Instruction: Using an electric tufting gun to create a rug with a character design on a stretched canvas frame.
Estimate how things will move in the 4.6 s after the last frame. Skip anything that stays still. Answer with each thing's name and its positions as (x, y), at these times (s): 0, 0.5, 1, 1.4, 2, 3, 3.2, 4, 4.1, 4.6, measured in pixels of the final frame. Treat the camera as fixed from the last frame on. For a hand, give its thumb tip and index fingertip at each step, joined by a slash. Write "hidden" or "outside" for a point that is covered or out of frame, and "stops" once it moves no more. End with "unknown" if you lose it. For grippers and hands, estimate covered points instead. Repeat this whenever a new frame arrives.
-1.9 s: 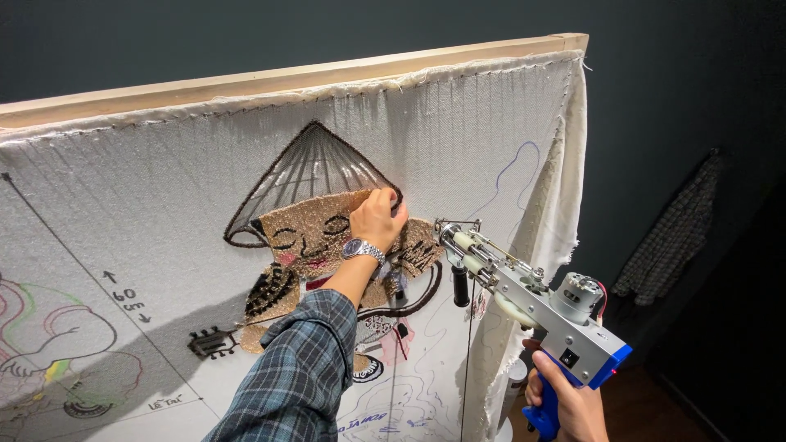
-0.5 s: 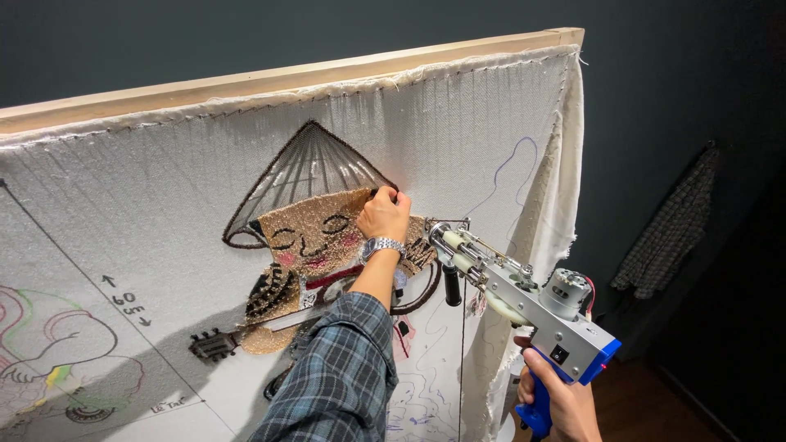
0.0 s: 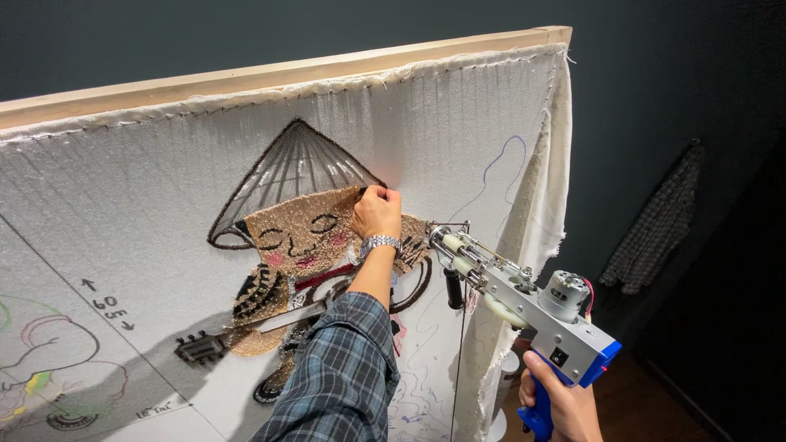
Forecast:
silver and blue electric tufting gun: (540, 322) (540, 320) (541, 320) (541, 323) (545, 323) (546, 319) (546, 319) (494, 323) (486, 323) (448, 330)
left hand: (389, 191)/(387, 194) (389, 194)/(383, 196) (402, 215)/(379, 208) (388, 202)/(381, 198) (389, 201)/(383, 201) (389, 186)/(382, 196) (385, 184)/(378, 200) (416, 327)/(395, 298) (412, 328)/(393, 304) (371, 338)/(370, 333)
right hand: (529, 354)/(532, 352) (527, 352)/(525, 349) (528, 352)/(522, 346) (529, 354)/(524, 352) (532, 356)/(524, 347) (533, 351)/(527, 344) (533, 353)/(527, 344) (509, 371)/(495, 365) (505, 378)/(489, 365) (483, 385)/(483, 390)

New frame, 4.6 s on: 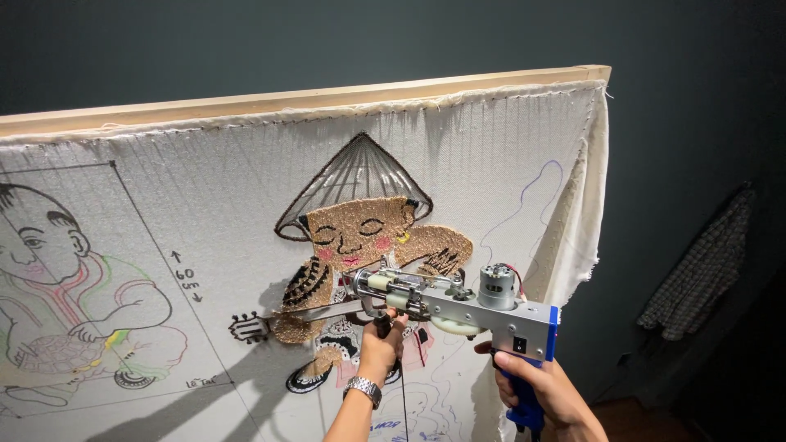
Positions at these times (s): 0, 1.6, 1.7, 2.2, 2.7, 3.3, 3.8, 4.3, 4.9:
silver and blue electric tufting gun: (473, 314) (160, 270) (167, 279) (257, 310) (338, 309) (444, 317) (533, 314) (548, 306) (542, 300)
left hand: (404, 318)/(403, 315) (128, 318)/(142, 313) (135, 329)/(150, 324) (210, 336)/(209, 350) (278, 321)/(280, 330) (368, 309)/(375, 315) (448, 297)/(447, 296) (475, 281)/(474, 285) (470, 279)/(467, 282)

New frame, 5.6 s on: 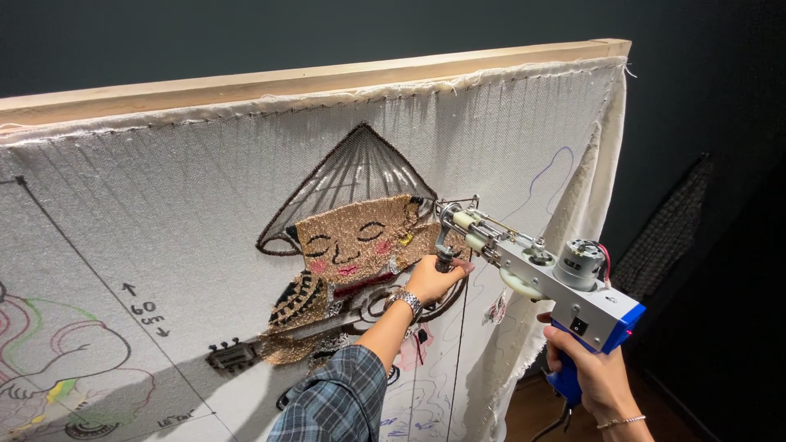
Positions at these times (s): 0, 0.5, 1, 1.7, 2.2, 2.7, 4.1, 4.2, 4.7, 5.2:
silver and blue electric tufting gun: (549, 286) (509, 269) (503, 265) (499, 263) (492, 268) (494, 272) (496, 273) (498, 276) (506, 278) (510, 278)
left hand: (470, 269)/(464, 271) (443, 255)/(429, 264) (433, 246)/(424, 253) (436, 239)/(423, 253) (437, 235)/(424, 249) (438, 234)/(424, 252) (434, 237)/(430, 253) (433, 241)/(430, 252) (433, 241)/(430, 250) (435, 237)/(435, 247)
right hand: (547, 329)/(546, 322) (520, 320)/(534, 299) (518, 318)/(530, 316) (516, 317)/(524, 303) (526, 322)/(522, 289) (524, 326)/(521, 287) (533, 331)/(528, 275) (534, 330)/(530, 275) (541, 325)/(538, 274) (549, 328)/(546, 278)

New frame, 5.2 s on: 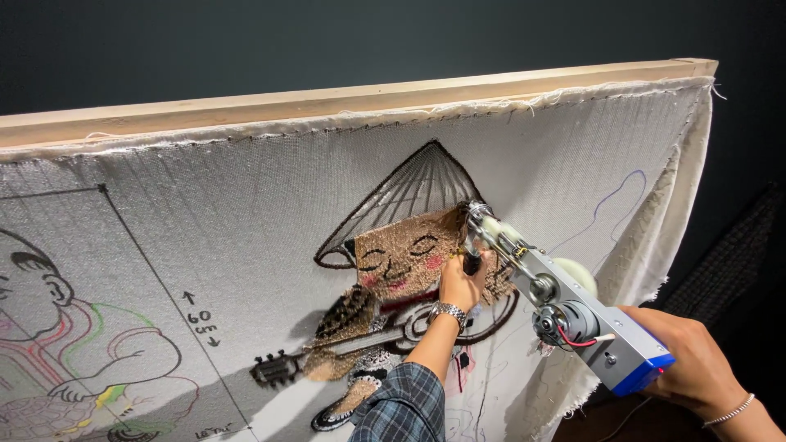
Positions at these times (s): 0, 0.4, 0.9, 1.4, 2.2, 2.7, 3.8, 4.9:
silver and blue electric tufting gun: (565, 308) (565, 309) (567, 308) (563, 310) (557, 314) (558, 317) (548, 315) (546, 312)
left hand: (481, 257)/(480, 267) (480, 262)/(476, 272) (476, 258)/(476, 263) (481, 262)/(477, 264) (478, 266)/(470, 271) (478, 259)/(471, 271) (473, 264)/(457, 272) (471, 267)/(451, 265)
right hand: (613, 367)/(610, 312) (612, 365)/(609, 310) (623, 360)/(615, 308) (620, 379)/(610, 306) (635, 360)/(610, 302) (629, 358)/(610, 304) (617, 352)/(601, 304) (625, 358)/(598, 302)

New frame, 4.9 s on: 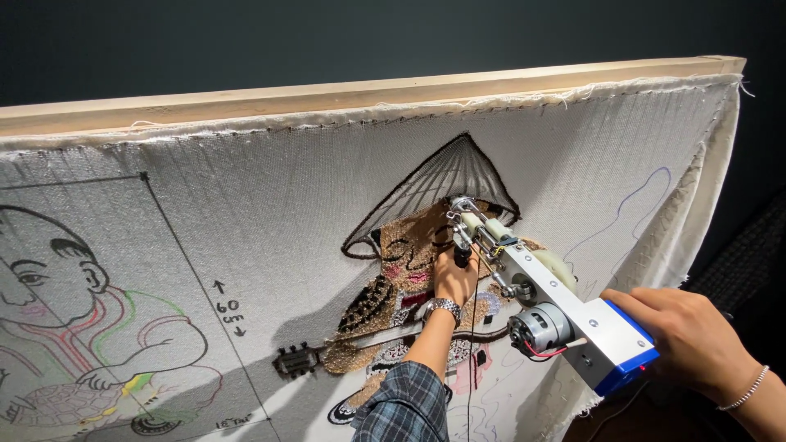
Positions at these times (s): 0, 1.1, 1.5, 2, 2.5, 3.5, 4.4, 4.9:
left hand: (474, 260)/(455, 258) (460, 260)/(450, 254) (463, 264)/(457, 258) (465, 268)/(464, 251) (465, 251)/(470, 251) (474, 266)/(458, 253) (473, 256)/(464, 250) (473, 268)/(459, 255)
right hand: (629, 348)/(603, 293) (627, 346)/(597, 287) (628, 341)/(597, 285) (628, 340)/(600, 280) (635, 340)/(609, 279) (639, 342)/(606, 278) (633, 329)/(602, 273) (630, 318)/(600, 271)

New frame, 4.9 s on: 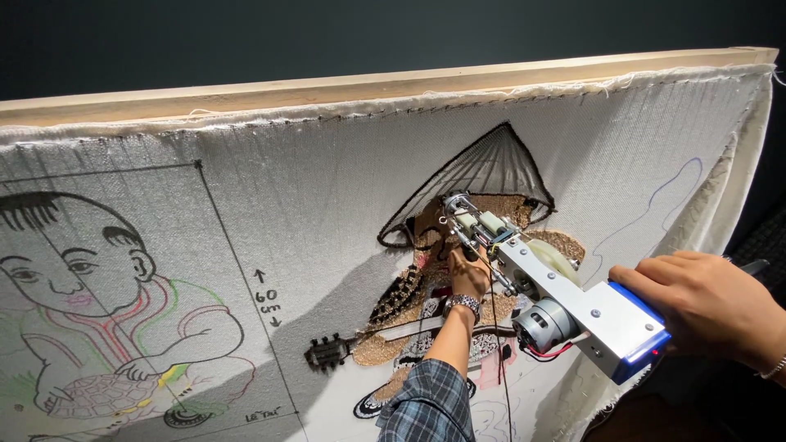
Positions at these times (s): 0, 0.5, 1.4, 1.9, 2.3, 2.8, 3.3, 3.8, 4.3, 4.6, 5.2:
silver and blue electric tufting gun: (556, 291) (548, 290) (548, 283) (538, 284) (539, 283) (540, 286) (535, 286) (536, 290) (521, 282) (532, 290) (550, 342)
left hand: (480, 266)/(467, 254) (472, 268)/(460, 251) (475, 267)/(458, 251) (465, 258)/(460, 261) (460, 264)/(447, 257) (463, 268)/(456, 266) (465, 264)/(465, 281) (464, 274)/(459, 279) (455, 265)/(447, 261) (458, 272)/(451, 264) (466, 304)/(470, 304)
right hand: (643, 316)/(613, 269) (639, 312)/(606, 266) (633, 310)/(601, 264) (625, 299)/(592, 263) (624, 301)/(589, 261) (626, 306)/(592, 265) (622, 308)/(586, 264) (630, 315)/(590, 268) (619, 335)/(581, 266) (618, 338)/(586, 272) (620, 399)/(602, 338)

